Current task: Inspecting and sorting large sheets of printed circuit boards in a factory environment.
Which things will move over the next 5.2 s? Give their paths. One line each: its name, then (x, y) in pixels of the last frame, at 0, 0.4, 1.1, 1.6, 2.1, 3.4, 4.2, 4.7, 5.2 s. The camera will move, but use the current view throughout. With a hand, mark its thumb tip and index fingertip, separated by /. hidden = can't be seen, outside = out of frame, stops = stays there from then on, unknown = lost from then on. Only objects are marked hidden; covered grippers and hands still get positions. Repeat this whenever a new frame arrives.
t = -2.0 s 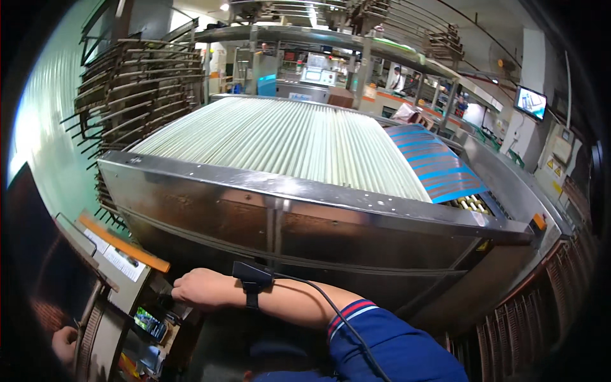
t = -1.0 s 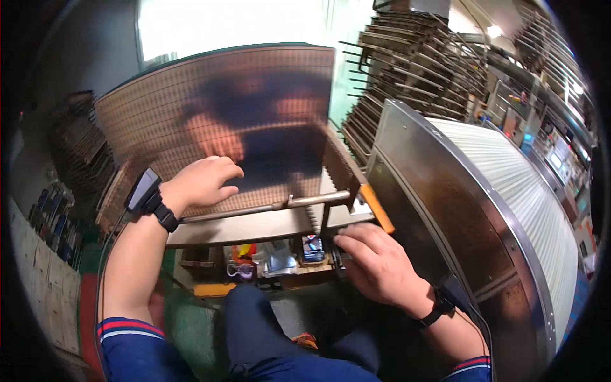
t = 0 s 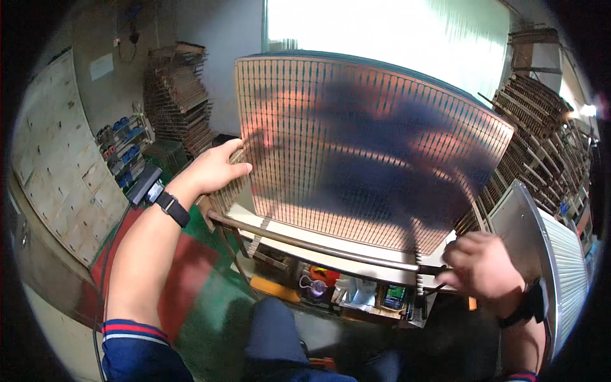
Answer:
clear plastic strip curtain: (391, 33) (391, 33) (391, 33) (391, 33) (391, 33) (391, 33) (391, 33) (325, 51) (372, 55)
left hand: (249, 167)/(243, 143) (236, 160)/(229, 148) (240, 155)/(235, 131) (259, 177)/(249, 147) (219, 210)/(220, 193) (157, 112)/(167, 110) (228, 137)/(232, 143) (277, 115)/(280, 116) (319, 97)/(321, 97)
right hand: (438, 281)/(457, 268) (483, 220)/(481, 212) (484, 214)/(478, 210) (541, 160)/(548, 139) (352, 78)/(361, 69) (202, 193)/(207, 192) (294, 113)/(299, 115) (317, 80)/(317, 79) (363, 75)/(364, 76)

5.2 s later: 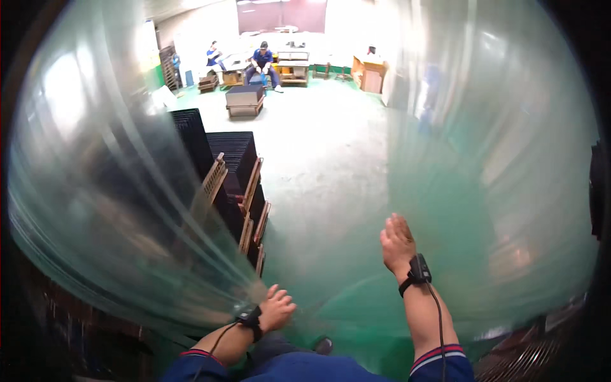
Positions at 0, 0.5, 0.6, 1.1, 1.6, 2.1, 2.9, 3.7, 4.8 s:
clear plastic strip curtain: (420, 181) (441, 206) (440, 214) (456, 324) stops
left hand: (287, 312)/(291, 308) (276, 283)/(273, 282) (287, 271)/(285, 270) (289, 254)/(284, 255) (334, 222)/(329, 225) (311, 190)/(308, 195) (356, 207)/(352, 215) (315, 197)/(309, 202) (331, 172)/(325, 177)
right hand: (388, 238)/(386, 232) (484, 201)/(485, 197) (487, 214)/(490, 212) (407, 193)/(407, 191) (360, 173)/(357, 174) (366, 168)/(365, 171) (310, 134)/(308, 136) (342, 152)/(339, 155) (343, 146)/(339, 150)

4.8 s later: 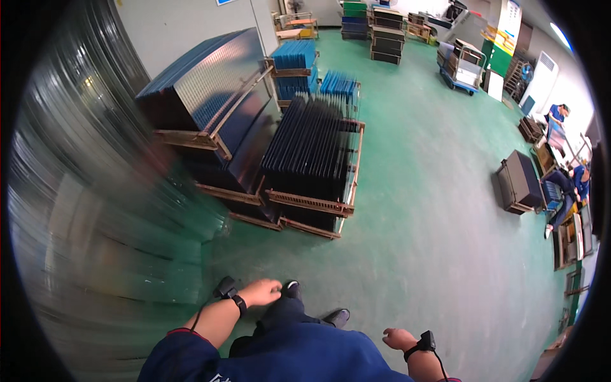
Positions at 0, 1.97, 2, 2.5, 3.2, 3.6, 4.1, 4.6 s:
clear plastic strip curtain: (100, 201) (100, 201) (100, 201) (100, 201) (64, 176) (95, 147) (147, 129) (105, 309)
left hand: (280, 296)/(280, 287) (304, 316)/(313, 305) (301, 315)/(309, 305) (200, 312)/(203, 307) (130, 215)/(129, 211) (122, 264)/(121, 264) (135, 225)/(137, 227) (127, 180)/(129, 181)
right hand: (384, 339)/(385, 334) (361, 306)/(360, 296) (355, 304)/(355, 293) (244, 281)/(244, 275) (142, 210)/(140, 211) (149, 154)/(148, 153) (171, 141)/(174, 139) (144, 141)/(146, 140)

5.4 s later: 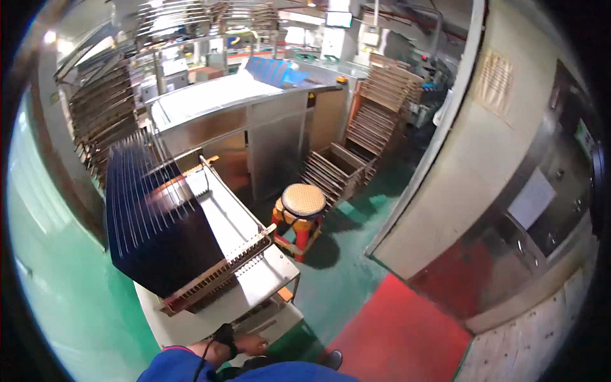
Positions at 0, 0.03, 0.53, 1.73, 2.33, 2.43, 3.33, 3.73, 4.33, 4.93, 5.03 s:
left hand: (264, 351)/(264, 348) (265, 349)/(265, 346) (279, 353)/(277, 348) (331, 269)/(321, 270) (302, 231)/(298, 233) (295, 213)/(292, 214) (251, 171)/(249, 170) (249, 103)/(247, 97) stops
right hand: outside outside/(383, 380) (386, 310)/(386, 306) (376, 225)/(373, 225) (374, 222)/(373, 223) (369, 216)/(368, 218) (300, 128)/(299, 125) (306, 87)/(309, 85) (281, 80)/(277, 81) (294, 62)/(288, 68) (293, 62)/(287, 68)

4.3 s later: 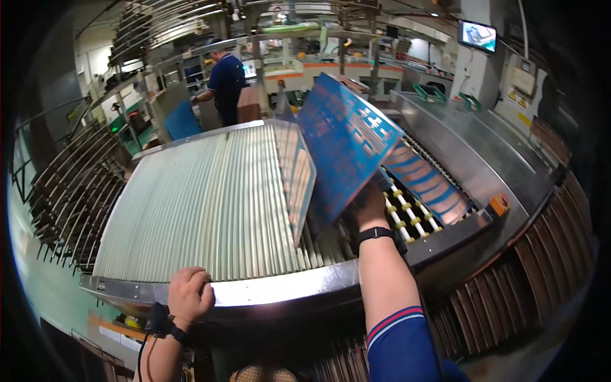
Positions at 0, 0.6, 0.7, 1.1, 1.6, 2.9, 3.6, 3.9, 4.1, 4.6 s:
blue circuit boards with intricate copper pattern: (348, 143) (351, 145) (351, 144) (339, 129) (349, 121) (114, 317) (147, 352) (151, 349) (157, 341) (170, 334)
blue circuit boards with long copper stripes: (296, 174) (296, 174) (296, 174) (296, 174) (296, 174) (296, 174) (284, 159) (333, 144) (363, 142) (369, 160)
left hand: (207, 286)/(206, 277) (210, 284)/(208, 277) (209, 284)/(207, 277) (211, 285)/(208, 278) (212, 284)/(210, 277) (100, 361)/(107, 354) outside outside outside outside/(150, 376)
right hand: (371, 178)/(362, 175) (408, 163)/(385, 175) (405, 162)/(379, 178) (352, 158)/(347, 179) (377, 123)/(382, 150) outside (292, 186)/(300, 188) (368, 156)/(370, 154) (386, 173)/(383, 169) (376, 198)/(377, 208)

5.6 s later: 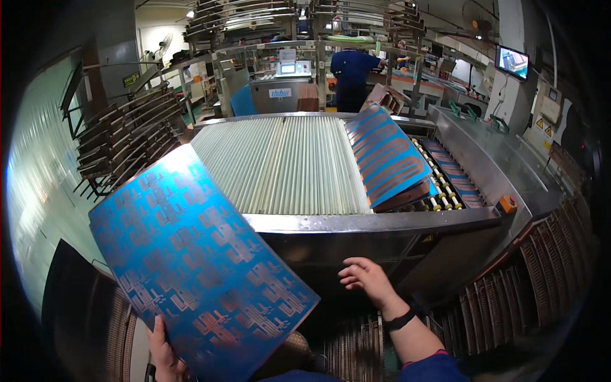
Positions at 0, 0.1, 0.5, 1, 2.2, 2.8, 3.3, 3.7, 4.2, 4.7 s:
clear plastic strip curtain: (43, 181) (43, 181) (43, 181) (43, 181) (43, 181) (43, 181) (43, 181) hidden (53, 228) hidden
blue circuit boards with intricate copper pattern: (200, 263) (197, 264) (153, 293) (122, 343) hidden hidden hidden (52, 319) (46, 285) (39, 263)
left hand: (157, 318)/(163, 311) (153, 320)/(161, 315) (130, 355)/(128, 341) outside unknown
right hand: (352, 266)/(346, 262) (329, 283)/(324, 276) (265, 350)/(263, 341) (231, 361)/(227, 348) unknown

